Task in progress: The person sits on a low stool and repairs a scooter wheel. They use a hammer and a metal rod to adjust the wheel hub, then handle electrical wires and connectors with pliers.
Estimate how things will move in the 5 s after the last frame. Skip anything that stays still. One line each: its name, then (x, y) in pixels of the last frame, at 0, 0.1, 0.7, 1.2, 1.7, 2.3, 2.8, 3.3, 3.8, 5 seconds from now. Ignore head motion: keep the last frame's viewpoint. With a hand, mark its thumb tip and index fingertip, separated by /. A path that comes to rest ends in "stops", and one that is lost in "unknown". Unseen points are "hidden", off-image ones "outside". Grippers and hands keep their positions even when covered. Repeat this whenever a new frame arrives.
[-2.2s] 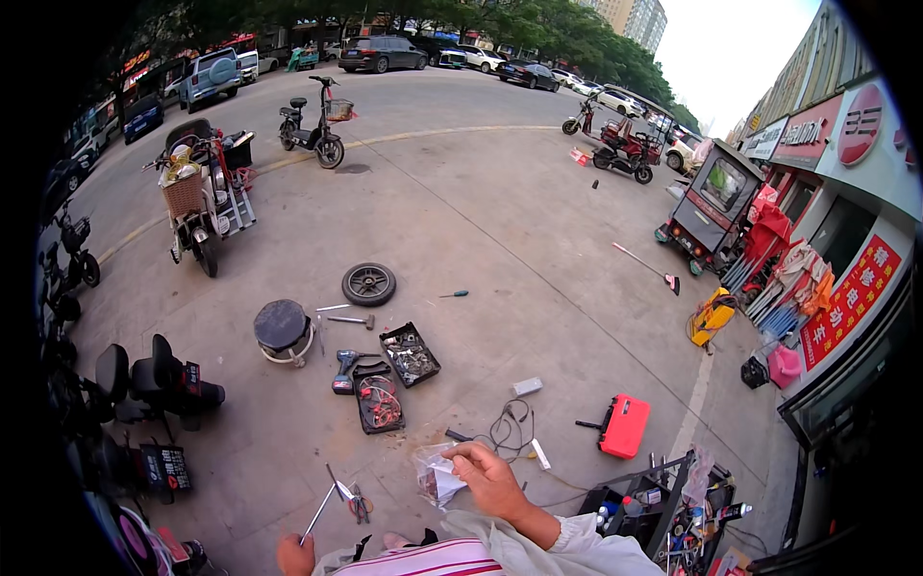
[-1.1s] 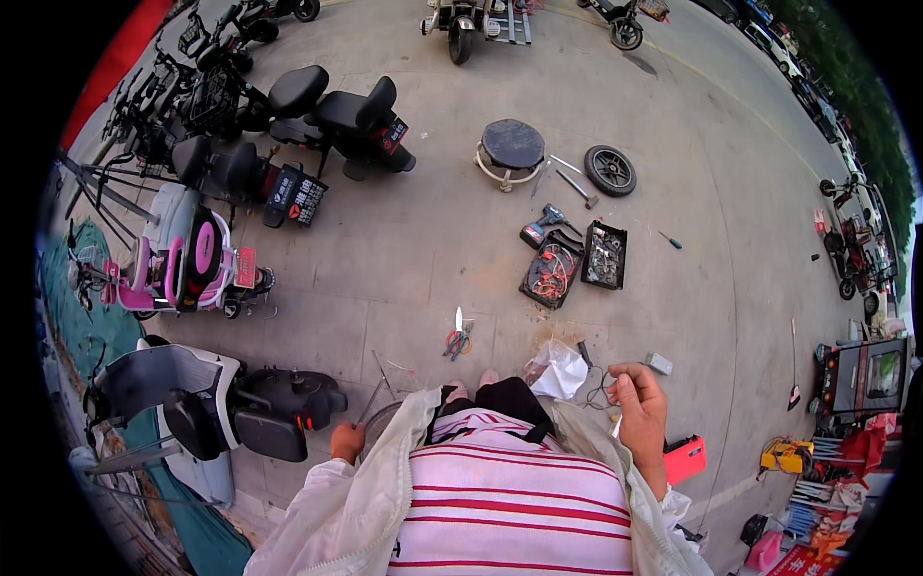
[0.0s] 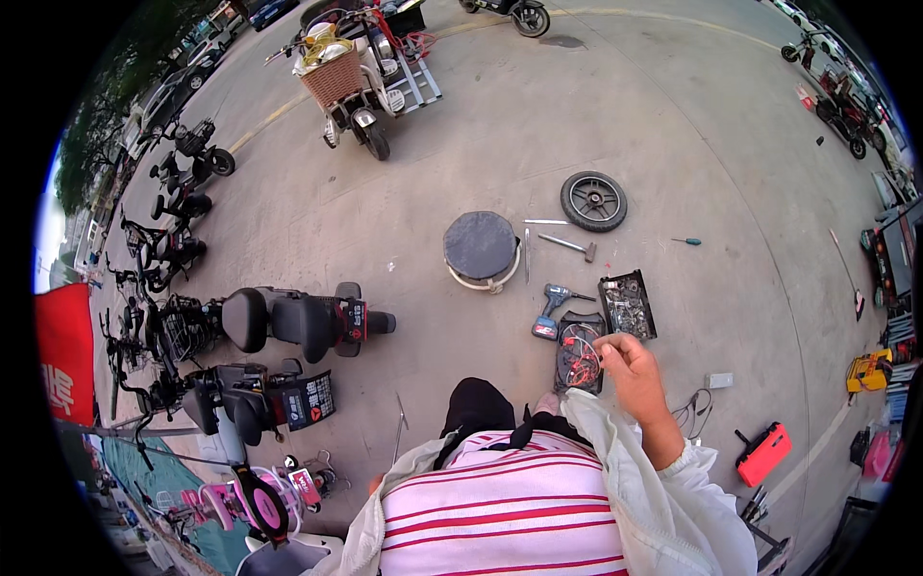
T-handle metal wrench: (399, 429) (399, 411) (354, 253) (433, 130) (536, 85) (568, 150) (584, 111) (576, 110) (598, 124) (550, 96)
left hand: (391, 472)/(391, 481) (386, 447)/(386, 456) (337, 278)/(338, 289) (404, 137)/(401, 154) (514, 86)/(508, 94) (551, 148)/(547, 155) (568, 124)/(562, 133) (559, 123)/(555, 131) (574, 132)/(569, 141) (544, 111)/(544, 122)
right hand: (605, 350)/(598, 348) (593, 324)/(587, 323) (541, 250)/(537, 250) (579, 205)/(576, 211) (634, 164)/(632, 170) (581, 197)/(580, 197) (602, 173)/(603, 176) (510, 366)/(511, 369) (541, 327)/(542, 327) (568, 238)/(565, 240)

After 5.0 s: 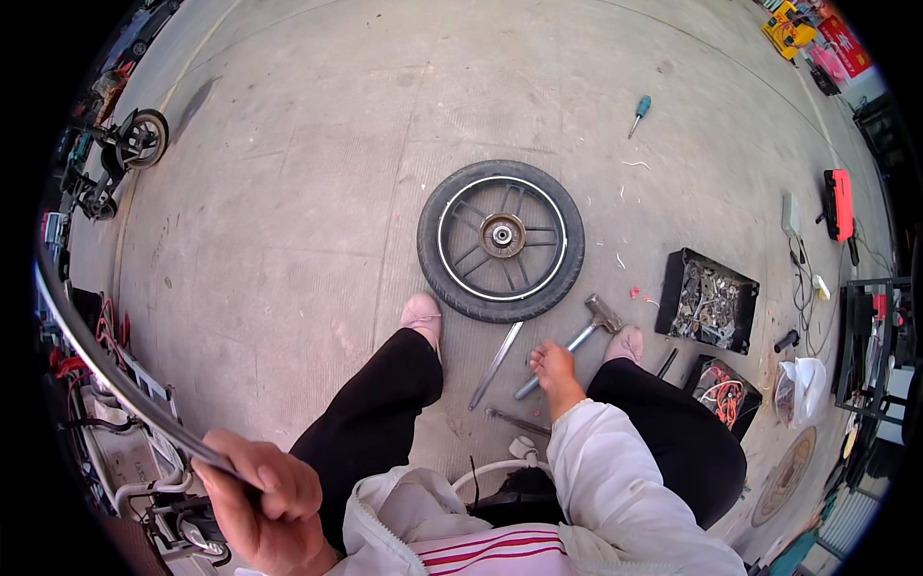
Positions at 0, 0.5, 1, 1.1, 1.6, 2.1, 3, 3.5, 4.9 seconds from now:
T-handle metal wrench: (108, 377) (150, 432) (158, 461) (158, 463) (137, 305) (443, 253) (447, 259) stops
scooter wheel with black tire: (500, 239) (501, 238) (484, 241) (482, 242) stops
metal-handled hammer: (577, 340) (577, 340) (577, 340) (577, 340) (577, 340) (577, 340) (574, 344) (577, 345) (503, 239)
left hand: (193, 456)/(257, 476) (215, 480)/(294, 487) (230, 497)/(299, 499) (233, 498)/(303, 500) (205, 382)/(255, 389) (405, 289)/(400, 301) (410, 295)/(405, 304) (416, 296)/(410, 308) (418, 300)/(408, 314)
right hand: (545, 337)/(541, 342) (538, 294)/(534, 297) (502, 299)/(500, 305) (497, 300)/(495, 306) (498, 308)/(491, 312) (572, 362)/(581, 368) (561, 359)/(567, 365) (569, 353)/(571, 356) (518, 256)/(525, 276)

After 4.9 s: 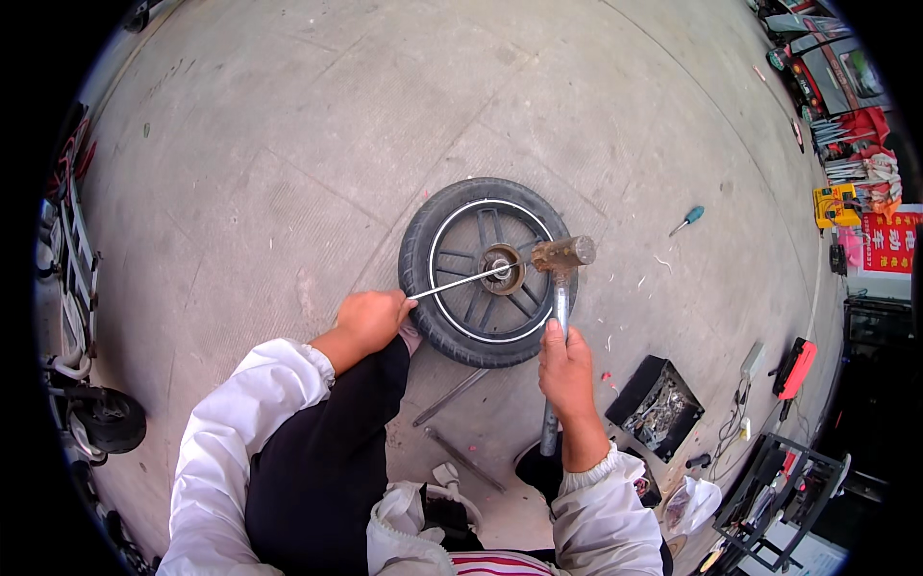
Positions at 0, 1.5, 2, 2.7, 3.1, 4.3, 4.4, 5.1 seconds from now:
T-handle metal wrench: (461, 282) (459, 283) (461, 282) (425, 220) (392, 216) (342, 177) (342, 177) (336, 185)
scooter wheel with black tire: (490, 271) (490, 271) (490, 271) (490, 271) (489, 268) (530, 187) (530, 187) (475, 249)
metal-handled hammer: (560, 310) (602, 258) (609, 298) (528, 404) (544, 391) stops
left hand: (413, 304)/(394, 311) (413, 308)/(395, 320) (413, 305)/(394, 315) (379, 275)/(367, 294) (351, 275)/(345, 293) (329, 250)/(339, 276) (329, 250)/(339, 276) (324, 256)/(331, 285)
right hand: (552, 322)/(546, 343) (597, 284)/(585, 311) (589, 315)/(581, 341) (508, 411)/(520, 417) (504, 340)/(487, 339) (569, 212)/(584, 181) (567, 212)/(584, 181) (436, 324)/(426, 276)

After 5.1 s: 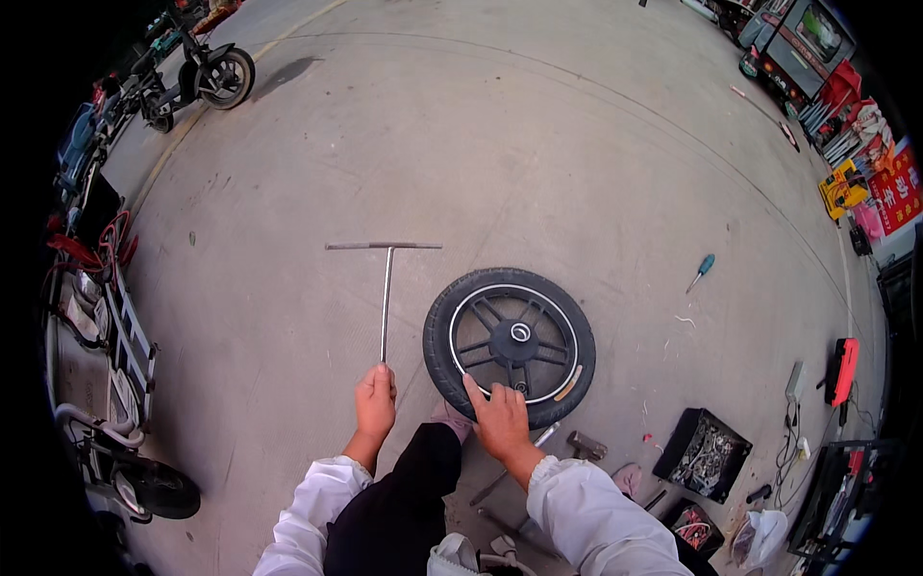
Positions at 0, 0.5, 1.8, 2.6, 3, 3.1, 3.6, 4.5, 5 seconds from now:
T-handle metal wrench: (387, 304) (480, 358) (484, 367) (485, 366) (482, 366) (483, 365) (482, 363) (483, 371) (379, 340)
metal-handled hammer: (581, 454) (581, 454) (590, 398) (584, 369) (643, 357) (629, 362) (616, 352) (589, 378) (599, 452)
left hand: (383, 363)/(391, 386) (433, 389)/(421, 399) (444, 394)/(429, 403) (448, 396)/(432, 404) (445, 397)/(429, 405) (446, 396)/(431, 404) (443, 396)/(430, 406) (447, 401)/(433, 409) (380, 385)/(388, 405)
right hand: (485, 412)/(472, 373) (489, 429)/(494, 390) (588, 415)/(577, 433) (592, 384)/(581, 395) (637, 377)/(612, 402) (617, 385)/(599, 408) (609, 376)/(597, 408) (590, 389)/(580, 416) (590, 456)/(594, 467)

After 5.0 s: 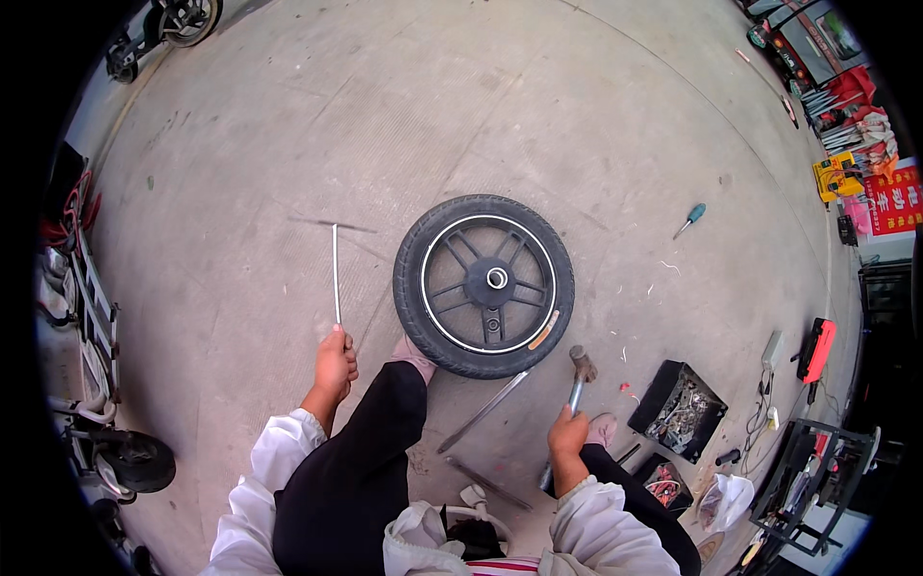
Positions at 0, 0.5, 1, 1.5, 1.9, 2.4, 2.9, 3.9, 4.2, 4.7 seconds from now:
T-handle metal wrench: (336, 275) (319, 308) (318, 319) stops
scooter wheel with black tire: (485, 285) (485, 285) (487, 241) (513, 179) (512, 153) (517, 149) (513, 165) (526, 348) (512, 358) (512, 358)
metal-handled hammer: (574, 399) (550, 399) stops
small round wheel bearing: (492, 325) (492, 325) (492, 325) (492, 325) hidden hidden hidden (702, 522) outside outside
small round wheel bearing: hidden hidden hidden (491, 304) hidden hidden hidden (709, 443) (721, 531) (702, 535)
left hand: (338, 326)/(348, 348) (330, 339)/(320, 340) (443, 298)/(468, 248) (452, 195)/(460, 149) (476, 144)/(472, 103) (495, 151)/(488, 109) (501, 182)/(497, 136) (597, 362)/(596, 331) (712, 540)/(741, 504) (682, 541)/(722, 505)
right hand: (565, 404)/(569, 415) (517, 374)/(511, 379) (566, 307)/(525, 304) (475, 338)/(491, 316) (492, 324)/(490, 303) (486, 352)/(486, 334) (491, 369)/(499, 348) (703, 440)/(698, 431) (731, 516)/(715, 516) (701, 521)/(694, 505)

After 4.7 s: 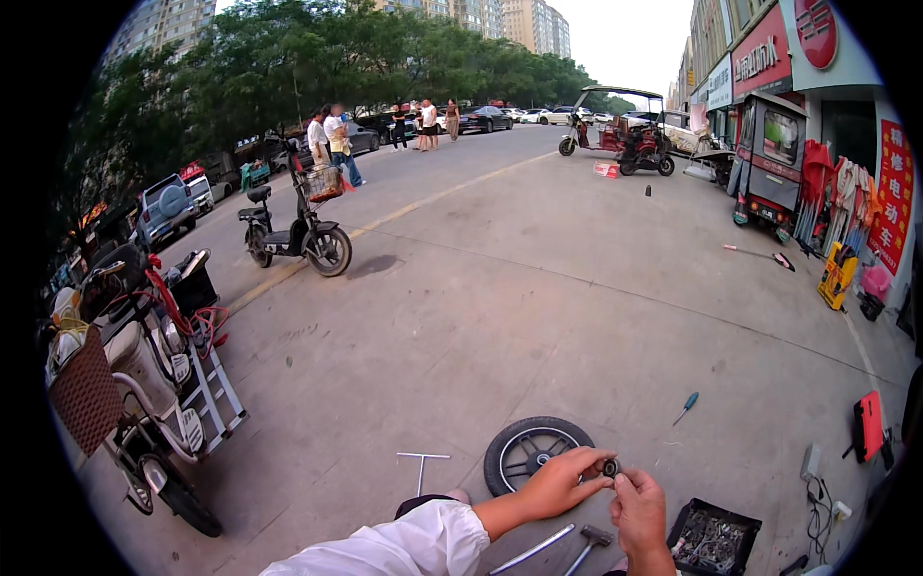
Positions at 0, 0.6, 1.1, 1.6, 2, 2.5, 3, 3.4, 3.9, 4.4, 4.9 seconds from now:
small round wheel bearing: (632, 508) (614, 501) (608, 501) stops
left hand: (607, 482)/(615, 453) (602, 480)/(615, 451) (595, 478)/(608, 449) (595, 480)/(606, 452) stops
right hand: (621, 478)/(615, 472) (613, 470)/(613, 459) (610, 468)/(602, 465) (607, 470)/(596, 470) stops

